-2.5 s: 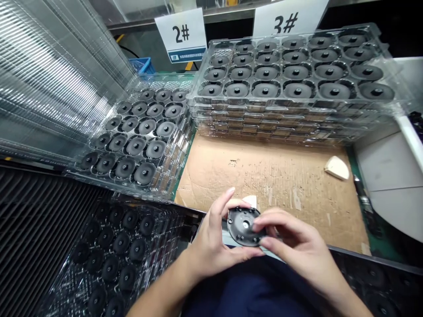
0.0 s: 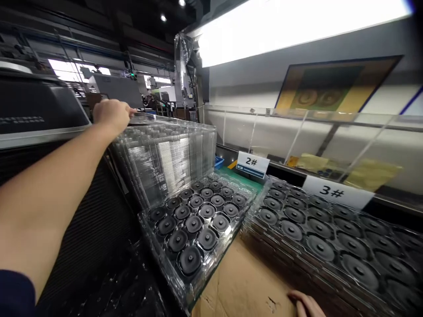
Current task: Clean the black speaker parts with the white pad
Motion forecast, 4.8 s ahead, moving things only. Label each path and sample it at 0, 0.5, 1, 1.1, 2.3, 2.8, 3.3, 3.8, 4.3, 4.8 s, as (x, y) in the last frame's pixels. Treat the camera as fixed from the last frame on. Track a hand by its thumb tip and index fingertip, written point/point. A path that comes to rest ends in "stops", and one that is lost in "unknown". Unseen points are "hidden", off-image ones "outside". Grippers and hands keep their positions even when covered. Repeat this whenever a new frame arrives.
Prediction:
clear plastic tray: hidden hidden (375, 129) outside (324, 219) (348, 237) stops

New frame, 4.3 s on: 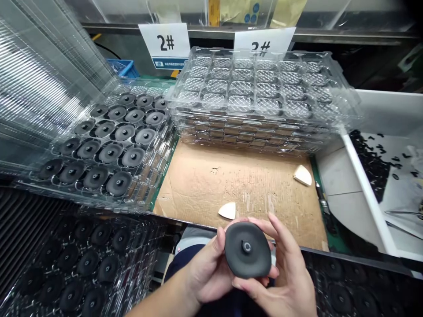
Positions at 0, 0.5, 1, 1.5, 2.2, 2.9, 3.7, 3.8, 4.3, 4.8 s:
black speaker part: (248, 250) (246, 264) (245, 275) (246, 270) (246, 259) outside outside outside outside (253, 234)
left hand: (224, 227)/(259, 224) (220, 252)/(250, 236) (217, 272)/(247, 241) (220, 263)/(249, 244) (221, 245)/(249, 235) outside/(257, 311) outside outside (236, 290)/(245, 276) (244, 220)/(247, 219)
right hand: (241, 274)/(271, 216) (241, 304)/(253, 240) outside/(251, 261) (245, 312)/(245, 255) (244, 296)/(245, 246) outside unknown

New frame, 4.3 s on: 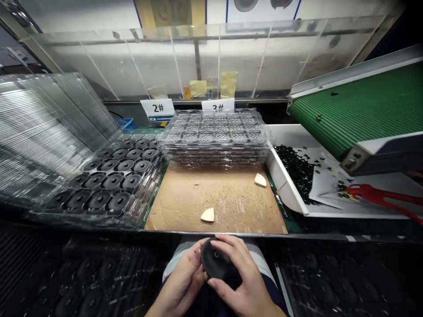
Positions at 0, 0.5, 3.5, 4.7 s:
black speaker part: (217, 259) (221, 216) (222, 198) (173, 219)
white triangular pad: (208, 215) (208, 215) (208, 215) (201, 222)
left hand: (205, 244)/(213, 239) (212, 206)/(219, 211) unknown
right hand: (213, 277)/(213, 245) (216, 229)/(216, 206) (220, 211)/(214, 180) (201, 222)/(200, 219)

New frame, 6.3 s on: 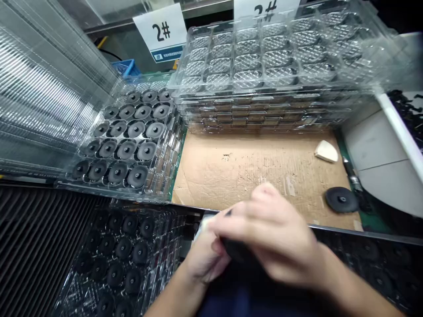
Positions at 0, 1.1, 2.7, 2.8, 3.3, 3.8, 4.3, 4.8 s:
black speaker part: (237, 242) (234, 219) hidden (238, 225) (234, 206) (236, 203) (242, 213) (240, 202)
white triangular pad: (209, 223) (225, 227) (228, 214) (217, 216) (258, 194) (220, 196) (276, 189) (289, 196)
left hand: (228, 243)/(243, 209) (234, 230)/(240, 198) unknown
right hand: (245, 223)/(218, 218) (249, 235)/(226, 229) (249, 222)/(225, 219) (254, 220)/(223, 220) (259, 196)/(250, 188) (241, 210)/(224, 196) (282, 194)/(272, 180) (288, 200)/(279, 184)

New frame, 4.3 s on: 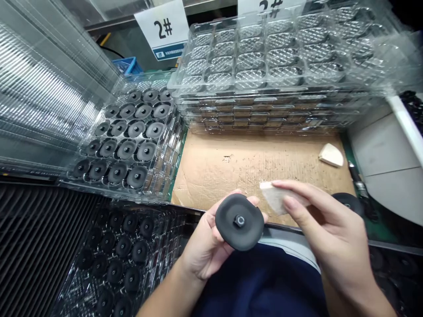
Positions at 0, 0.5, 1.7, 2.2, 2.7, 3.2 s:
black speaker part: (239, 222) (237, 210) (226, 227) (236, 236) (227, 227) (219, 218)
white triangular pad: (275, 196) (289, 203) (262, 226) (240, 217) (252, 206) (261, 198)
left hand: (242, 228)/(239, 195) (230, 221)/(235, 189) (217, 239)/(232, 203) (229, 240)/(244, 211) unknown
right hand: (281, 202)/(271, 187) (288, 207)/(279, 190) (262, 218)/(254, 212) (245, 222)/(224, 218) (240, 230)/(217, 232) (256, 208)/(247, 194)

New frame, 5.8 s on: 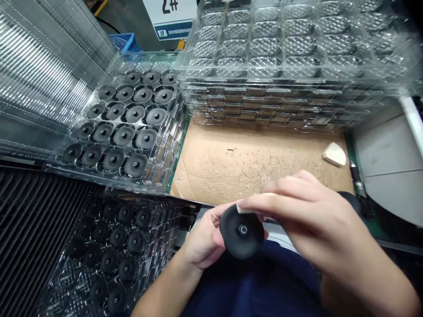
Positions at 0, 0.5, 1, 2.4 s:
black speaker part: hidden (219, 206) hidden (248, 223)
white triangular pad: (245, 208) (228, 210) (212, 212) (257, 190)
right hand: (254, 218)/(226, 225) (251, 202)/(243, 198) (227, 221)/(210, 215) (274, 230)/(270, 219)

